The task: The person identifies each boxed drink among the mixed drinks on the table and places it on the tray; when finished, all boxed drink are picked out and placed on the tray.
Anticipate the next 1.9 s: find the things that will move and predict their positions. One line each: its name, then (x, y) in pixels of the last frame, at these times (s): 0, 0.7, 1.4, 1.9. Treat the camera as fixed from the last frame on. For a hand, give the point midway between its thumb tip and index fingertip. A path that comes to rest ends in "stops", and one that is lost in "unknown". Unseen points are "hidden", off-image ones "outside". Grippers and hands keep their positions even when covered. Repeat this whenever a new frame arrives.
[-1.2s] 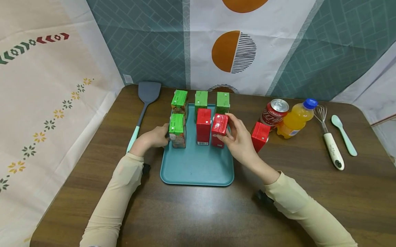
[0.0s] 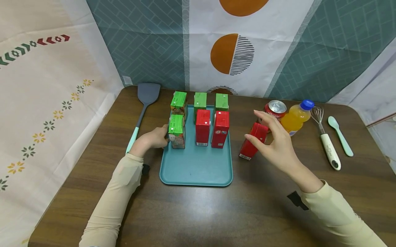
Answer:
red drink carton: (253, 141) (254, 142) (251, 143) (219, 146)
right hand: (249, 125) (256, 134) (253, 139) (218, 145)

